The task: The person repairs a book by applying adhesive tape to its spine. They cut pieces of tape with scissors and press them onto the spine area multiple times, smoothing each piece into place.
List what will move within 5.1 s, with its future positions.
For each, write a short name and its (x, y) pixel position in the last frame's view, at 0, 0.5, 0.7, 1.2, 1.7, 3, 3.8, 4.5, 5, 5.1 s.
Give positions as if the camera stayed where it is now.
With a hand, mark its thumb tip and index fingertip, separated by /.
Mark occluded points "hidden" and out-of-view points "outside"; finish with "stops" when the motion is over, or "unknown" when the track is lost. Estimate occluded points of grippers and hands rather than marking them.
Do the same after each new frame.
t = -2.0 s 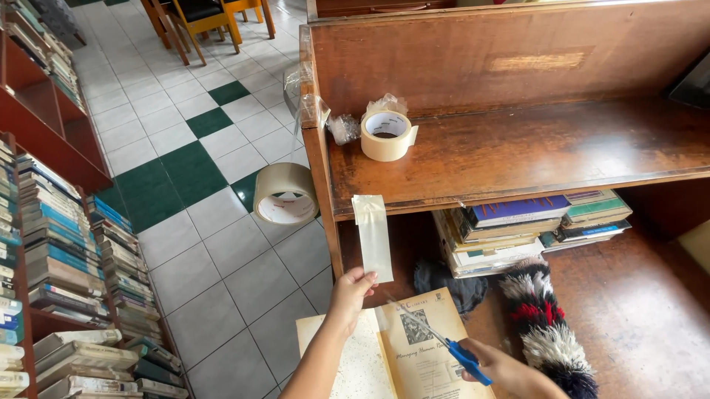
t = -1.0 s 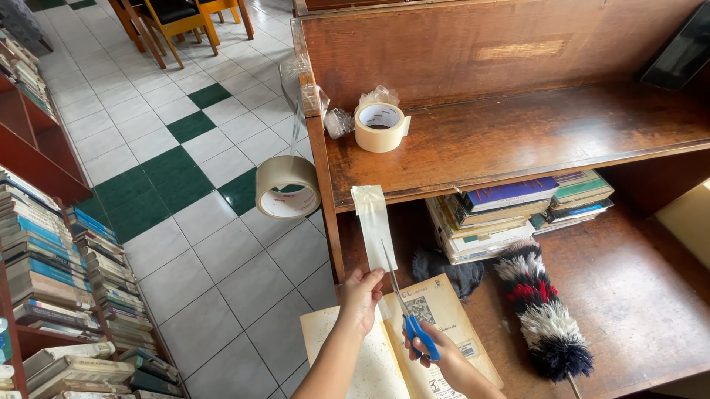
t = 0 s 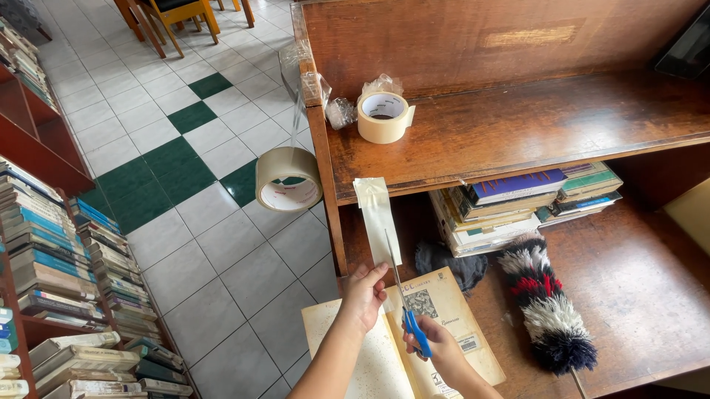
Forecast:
blue-handled scissors: (404, 304) (403, 305) (403, 306) (403, 305) (404, 308) (397, 281) stops
right hand: (405, 331)/(402, 329) (402, 333)/(400, 329) (401, 334)/(400, 331) (405, 333)/(399, 332) (409, 333)/(399, 330) (399, 309)/(393, 304) (393, 309)/(391, 302) (398, 313)/(390, 309) (392, 312)/(390, 310) (392, 311)/(389, 309)

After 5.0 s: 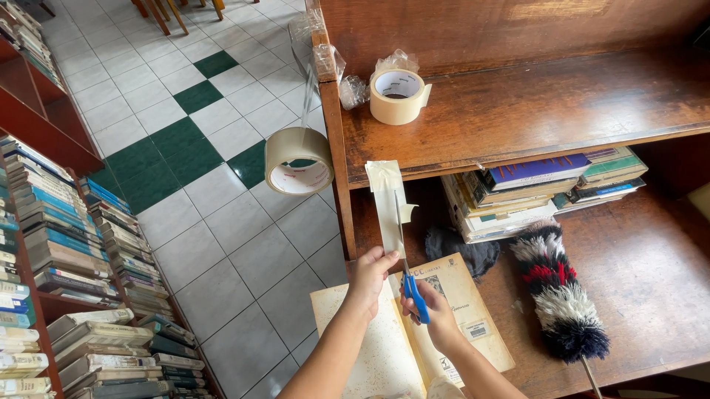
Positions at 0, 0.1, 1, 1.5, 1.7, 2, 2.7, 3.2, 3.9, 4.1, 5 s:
blue-handled scissors: (406, 268) (406, 267) (405, 267) (416, 273) (446, 324) (550, 277) (470, 176) (451, 170) (450, 174) (453, 183) (476, 121)
wide strip of masking tape: (388, 223) (388, 223) (389, 223) (388, 222) (391, 224) (393, 225) (394, 222) (393, 222) (392, 225) (394, 231) (405, 298)
left hand: (398, 252)/(400, 254) (398, 252)/(400, 254) (398, 253)/(399, 257) (397, 253)/(398, 257) (399, 254)/(403, 249) (401, 256)/(404, 252) (406, 255)/(402, 260) (405, 255)/(395, 266) (403, 255)/(398, 262) (405, 265)/(401, 269) (397, 308)/(400, 307)
right hand: (404, 297)/(401, 295) (403, 296)/(400, 294) (401, 296)/(402, 298) (427, 304)/(409, 305) (475, 350)/(461, 356) (595, 295)/(572, 305) (502, 165)/(509, 186) (482, 160)/(488, 177) (484, 173)/(486, 179) (486, 182)/(489, 187) (495, 134)/(505, 110)

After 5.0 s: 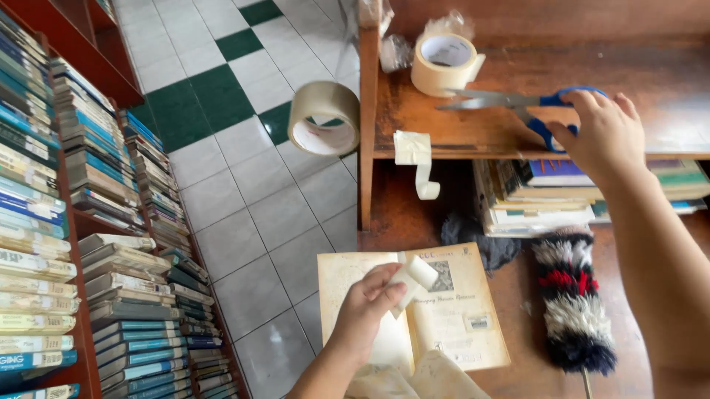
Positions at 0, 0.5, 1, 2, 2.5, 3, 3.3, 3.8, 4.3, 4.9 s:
blue-handled scissors: (527, 104) (512, 120) (512, 120) (512, 120) (512, 120) hidden hidden hidden hidden hidden
wide strip of masking tape: (413, 279) (403, 272) (416, 318) (415, 296) (407, 288) stops
left hand: (402, 287)/(406, 286) (400, 295)/(406, 300) (412, 330)/(403, 343) (410, 276)/(412, 272) (404, 276)/(404, 275) stops
right hand: (546, 122)/(563, 96) (547, 99)/(545, 95) (423, 309)/(413, 293) (425, 324)/(426, 315) (417, 321)/(411, 307) (417, 323)/(413, 309) (416, 326)/(413, 311) (415, 325)/(412, 310) (413, 325)/(410, 313) (412, 326)/(408, 317)

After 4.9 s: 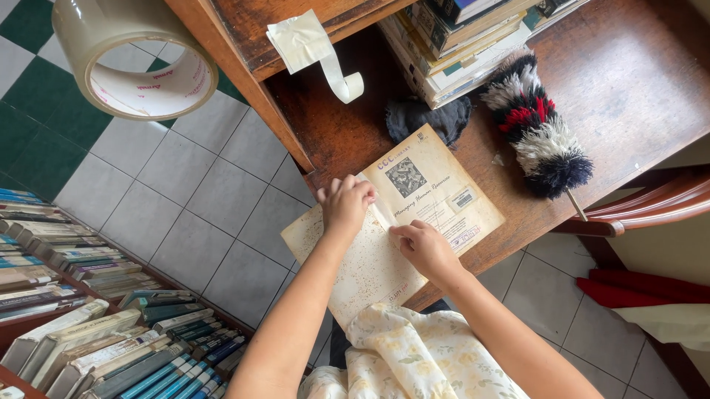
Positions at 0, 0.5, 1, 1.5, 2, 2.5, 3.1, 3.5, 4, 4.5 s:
left hand: (371, 198)/(369, 199) (370, 224)/(378, 215) (363, 234)/(369, 227) (324, 274)/(322, 268) (334, 269)/(333, 271) (336, 266)/(335, 268) (337, 266)/(335, 268) (339, 265)/(336, 268) (337, 268)/(333, 272) (336, 273)/(334, 274)
right hand: (403, 241)/(395, 235) (407, 246)/(397, 238) (414, 253)/(407, 249) (383, 221)/(381, 223) (376, 212)/(373, 211) (405, 246)/(403, 244) (415, 251)/(420, 242) (408, 256)/(418, 243) (370, 220)/(388, 221) (368, 212)/(389, 217)

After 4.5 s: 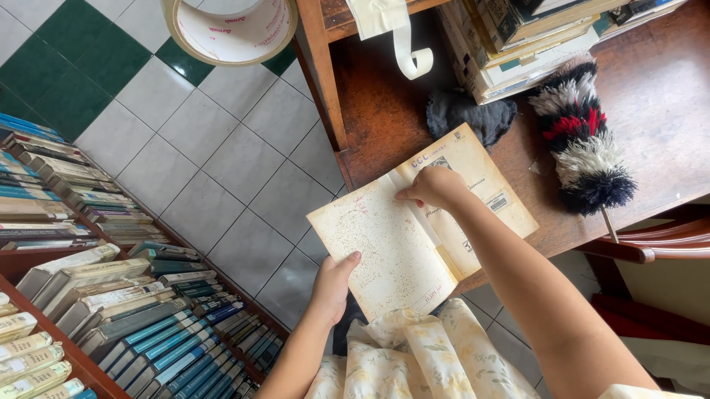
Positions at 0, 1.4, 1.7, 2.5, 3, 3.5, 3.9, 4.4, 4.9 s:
narrow strip of masking tape: (408, 60) (408, 60) (408, 60) (408, 60) (408, 60) (408, 60) (407, 58) (404, 74) (408, 76)
open book with yellowed pages: (424, 225) (428, 227) (427, 226) (413, 214) stops
left hand: (360, 252)/(356, 252) (378, 243)/(371, 240) (377, 244)/(370, 241) (341, 208)/(331, 198) (377, 229)/(385, 218) (392, 152)/(402, 147) (392, 43)/(383, 61) (425, 103)/(428, 93) (429, 112)/(420, 104)
right hand: (398, 197)/(419, 205) (445, 248)/(455, 254) (429, 231)/(439, 234) (421, 234)/(434, 224) (441, 191)/(445, 205) (436, 78)/(437, 21) (422, 84)/(421, 49) (522, 11)/outside outside

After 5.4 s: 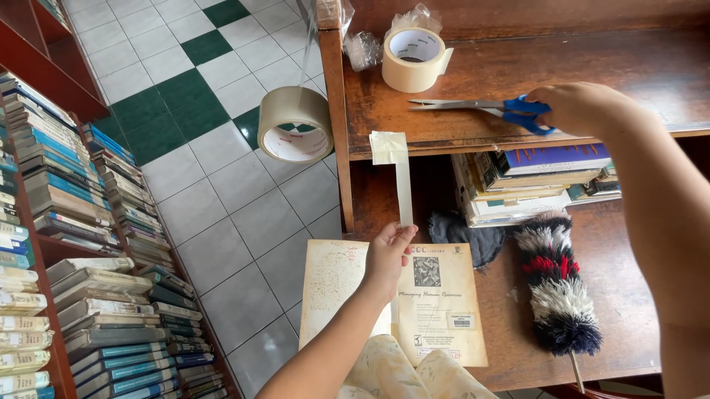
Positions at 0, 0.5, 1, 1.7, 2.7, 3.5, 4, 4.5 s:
blue-handled scissors: (494, 107) (546, 132) (492, 152) (483, 152) (466, 94) hidden hidden hidden
narrow strip of masking tape: (405, 195) (407, 195) (406, 198) (407, 198) (381, 284) (401, 338) (392, 347) (395, 338)
left hand: (414, 229)/(416, 229) (416, 229)/(418, 227) (415, 231)/(416, 232) (417, 230)/(417, 233) (388, 288)/(390, 301) (390, 330)/(395, 318) (395, 327)/(395, 330) (395, 325)/(394, 323)
right hand: (540, 119)/(527, 96) (576, 133)/(555, 139) (537, 157)/(517, 156) (526, 156)/(513, 162) (498, 120)/(498, 88) (419, 355)/(420, 332) (395, 378)/(396, 363) (395, 374)/(397, 349)

